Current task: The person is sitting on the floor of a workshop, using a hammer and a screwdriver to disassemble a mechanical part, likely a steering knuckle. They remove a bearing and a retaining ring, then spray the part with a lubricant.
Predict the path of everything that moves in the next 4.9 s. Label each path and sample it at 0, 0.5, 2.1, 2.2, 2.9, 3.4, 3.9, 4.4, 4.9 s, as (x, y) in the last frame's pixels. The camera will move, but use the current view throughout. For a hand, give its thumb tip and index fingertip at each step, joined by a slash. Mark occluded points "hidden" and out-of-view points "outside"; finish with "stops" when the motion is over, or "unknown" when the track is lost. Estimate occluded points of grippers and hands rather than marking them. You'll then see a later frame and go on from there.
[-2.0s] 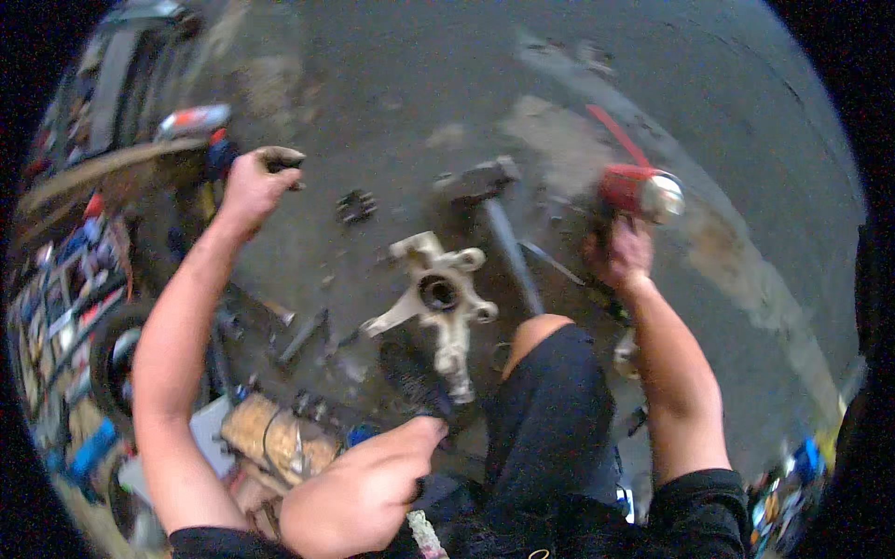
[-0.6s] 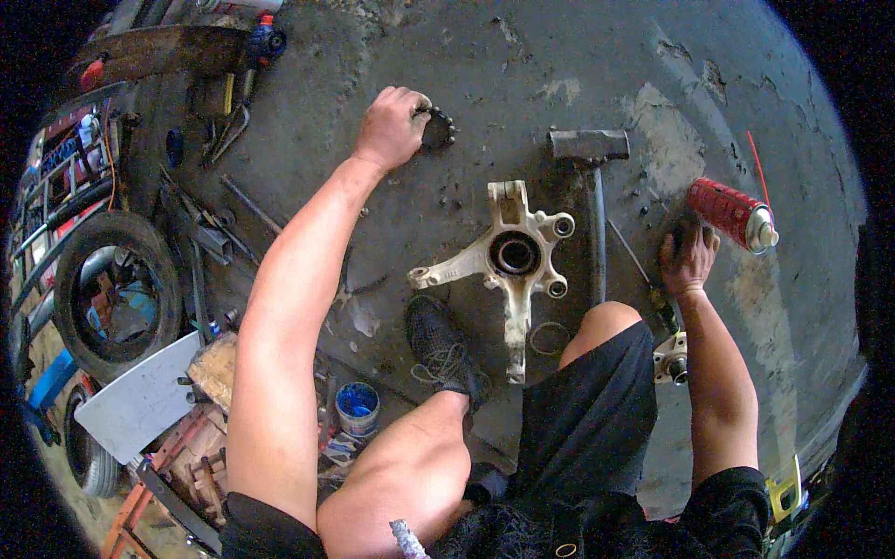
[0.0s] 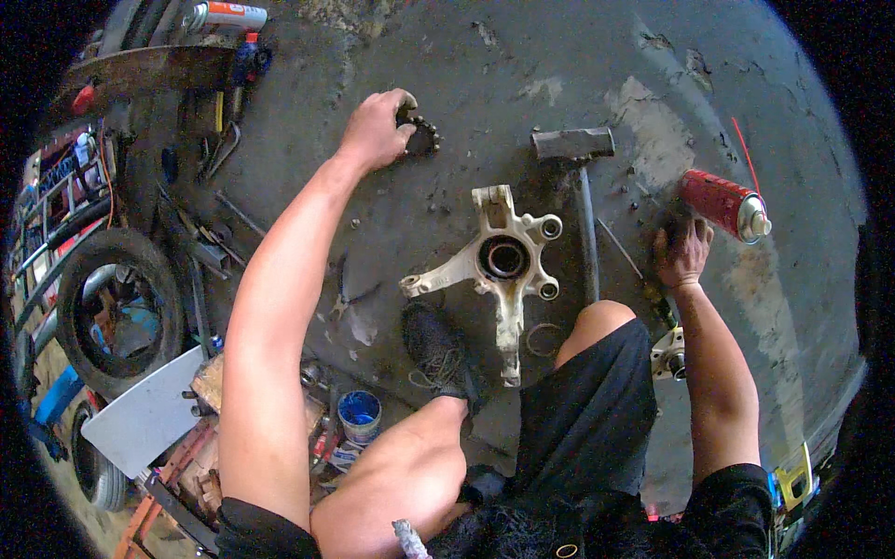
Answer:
dark greasy bearing race: (678, 228) (678, 230) (521, 164) (500, 151) (507, 112) (493, 132) (488, 134) (493, 140) (608, 191)
left hand: (409, 126)/(409, 106) (466, 204)/(473, 188) (373, 244)/(381, 258) (375, 243)/(383, 257) (419, 154)/(397, 126) (431, 146)/(418, 115) (437, 150)/(424, 111) (444, 152)/(439, 115) (432, 165)/(428, 127)
right hand: (662, 230)/(672, 215) (662, 232)/(674, 212) (521, 189)/(503, 142) (502, 175)/(475, 128) (479, 134)/(488, 100) (472, 146)/(481, 119) (469, 149)/(478, 127) (471, 153)/(483, 128) (585, 191)/(593, 166)

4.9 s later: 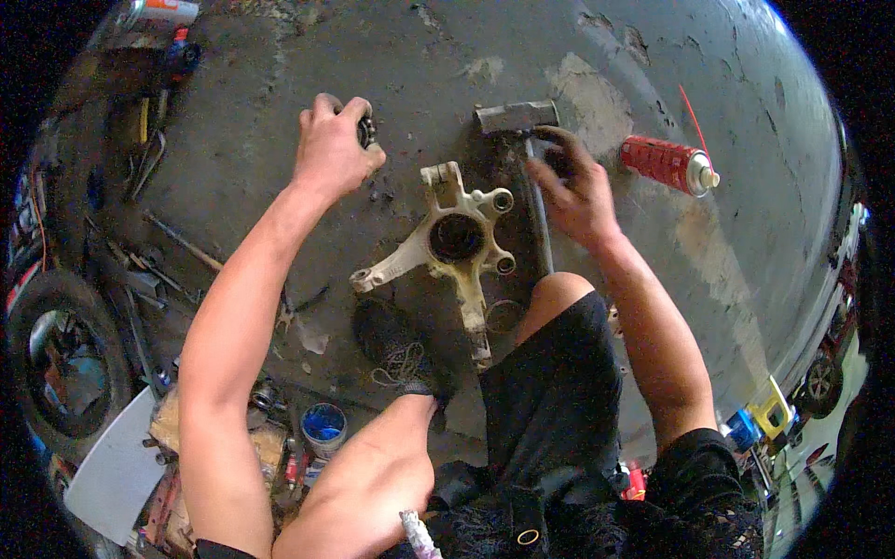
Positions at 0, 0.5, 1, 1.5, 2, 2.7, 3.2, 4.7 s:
ball bearing cage ring: (365, 131) (460, 234) (457, 228) (456, 237) stops
dark greasy bearing race: (558, 162) (621, 195) (615, 191) (615, 185) stops
left hand: (375, 151)/(369, 113) (455, 266)/(475, 234) (453, 257)/(473, 224) (416, 270)/(429, 250) (417, 273)/(433, 242) (420, 270)/(454, 244) (421, 274)/(456, 244) (400, 284)/(424, 280)
right hand: (536, 164)/(541, 140) (609, 191)/(618, 184) (606, 187)/(614, 180) (607, 184)/(616, 176) (606, 182)/(617, 168) stops

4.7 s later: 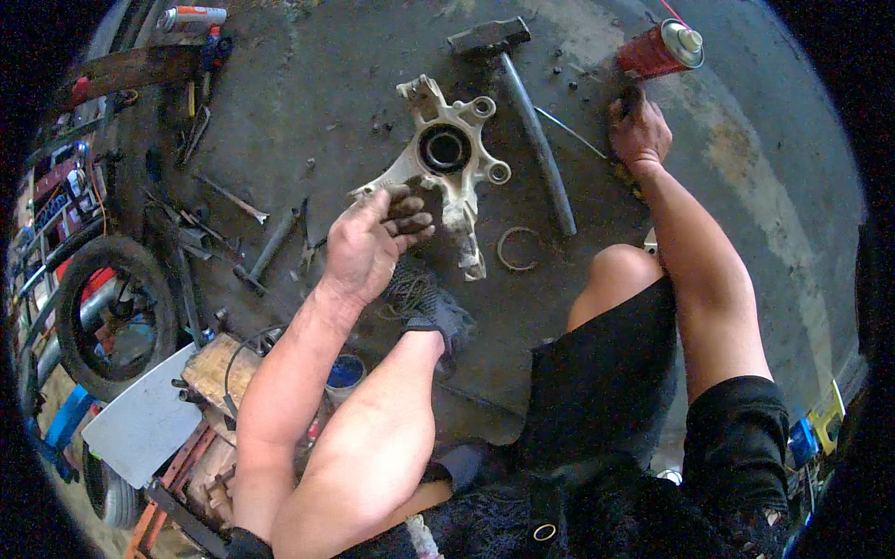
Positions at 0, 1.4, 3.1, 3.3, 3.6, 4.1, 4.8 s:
silver steering knuckle: (443, 150) (344, 181) outside outside outside (388, 541) outside
dark greasy bearing race: (631, 101) (651, 143) hidden hidden hidden hidden hidden
left hand: (379, 185)/(410, 188) (333, 298)/(326, 309) outside outside outside outside unknown
right hand: (617, 101)/(627, 88) (629, 156)/(642, 129) unknown

